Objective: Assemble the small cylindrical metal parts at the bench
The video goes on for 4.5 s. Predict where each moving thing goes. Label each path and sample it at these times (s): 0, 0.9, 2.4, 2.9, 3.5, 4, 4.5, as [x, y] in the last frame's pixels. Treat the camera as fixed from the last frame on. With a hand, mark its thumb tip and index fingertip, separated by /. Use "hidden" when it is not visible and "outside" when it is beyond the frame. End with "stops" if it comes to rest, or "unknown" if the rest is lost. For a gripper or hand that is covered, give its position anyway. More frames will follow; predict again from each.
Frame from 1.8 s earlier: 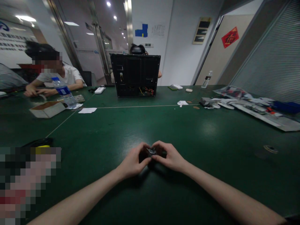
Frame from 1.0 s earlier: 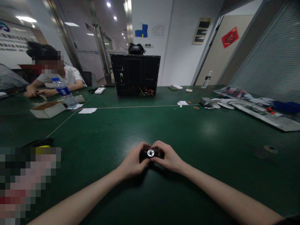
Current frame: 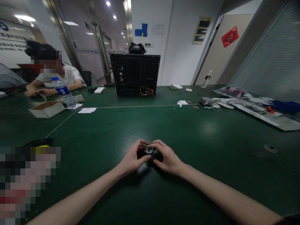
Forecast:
left hand: [151, 157]/[149, 147] [151, 157]/[149, 154] [150, 156]/[151, 156] [148, 153]/[151, 156] [149, 154]/[150, 151] [148, 155]/[147, 149] [150, 157]/[151, 150]
right hand: [155, 160]/[149, 149] [152, 164]/[148, 148] [152, 165]/[148, 151] [152, 163]/[147, 148] [154, 160]/[149, 147] [154, 158]/[147, 149] [153, 152]/[150, 149]

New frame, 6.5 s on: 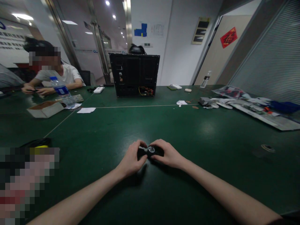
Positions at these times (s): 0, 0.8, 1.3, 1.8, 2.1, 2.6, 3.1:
slim gray metal cylinder: [151, 151] [236, 131] stops
left hand: [146, 156]/[147, 149] [147, 156]/[147, 149] [147, 156]/[147, 149] [147, 156]/[148, 150] [148, 156]/[149, 150] [149, 160]/[151, 158] [149, 160]/[150, 158]
right hand: [153, 157]/[150, 148] [230, 129]/[236, 128] unknown

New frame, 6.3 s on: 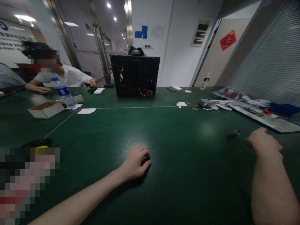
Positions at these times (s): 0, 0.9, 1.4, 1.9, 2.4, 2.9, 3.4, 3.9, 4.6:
wide silver metal cylinder: hidden [156, 155] [154, 157] [152, 158] [150, 156] [153, 155] [150, 152] [149, 157] [148, 156]
left hand: [150, 161]/[150, 160] [149, 162]/[151, 156] [151, 165]/[151, 155] [153, 165]/[151, 158] [152, 156]/[151, 155] [147, 151]/[150, 161] [147, 152]/[148, 162] [151, 158]/[148, 158] [151, 155]/[149, 155]
right hand: [247, 136]/[261, 129] [153, 165]/[152, 140] [155, 168]/[148, 148] [153, 169]/[148, 144] [152, 167]/[148, 147] [156, 156]/[148, 152] [152, 159]/[150, 147] [147, 173]/[148, 147] [151, 166]/[148, 146]

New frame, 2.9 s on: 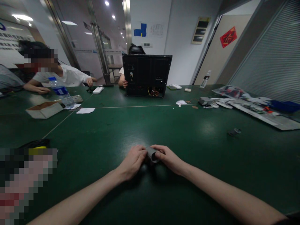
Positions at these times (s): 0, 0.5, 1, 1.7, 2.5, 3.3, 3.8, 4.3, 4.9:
wide silver metal cylinder: [152, 155] [150, 152] [149, 157] stops
left hand: [146, 151]/[149, 161] [146, 151]/[148, 162] [151, 158]/[148, 158] [150, 155]/[149, 155] [152, 157]/[147, 155] [148, 153]/[147, 154] [149, 155]/[146, 153] [146, 151]/[148, 156] [149, 156]/[146, 154]
right hand: [155, 155]/[148, 151] [152, 159]/[149, 146] [147, 174]/[148, 147] [151, 166]/[147, 145] [151, 167]/[148, 147] [151, 164]/[147, 146] [150, 165]/[147, 146] [146, 170]/[146, 147] [149, 168]/[147, 147]

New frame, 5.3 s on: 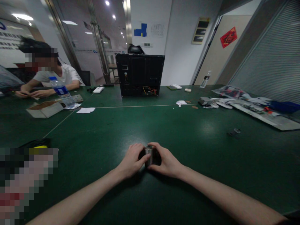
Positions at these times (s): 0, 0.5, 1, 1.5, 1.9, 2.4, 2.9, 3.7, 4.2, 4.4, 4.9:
wide silver metal cylinder: [149, 156] [149, 156] [149, 158] [148, 154] [148, 155] [147, 152] [147, 152] [231, 137] [263, 148] [280, 154] [280, 154]
left hand: [150, 154]/[148, 155] [149, 151]/[150, 156] [146, 150]/[148, 158] [150, 157]/[149, 152] [151, 160]/[150, 155] [149, 157]/[148, 151] [147, 158]/[148, 149] [140, 145]/[145, 144] [142, 147]/[146, 145] [142, 147]/[146, 145] [144, 149]/[147, 147]
right hand: [150, 169]/[148, 146] [149, 170]/[148, 147] [149, 165]/[148, 154] [152, 164]/[147, 149] [153, 154]/[150, 153] [156, 151]/[155, 151] [156, 154]/[153, 149] [221, 138]/[225, 136] unknown

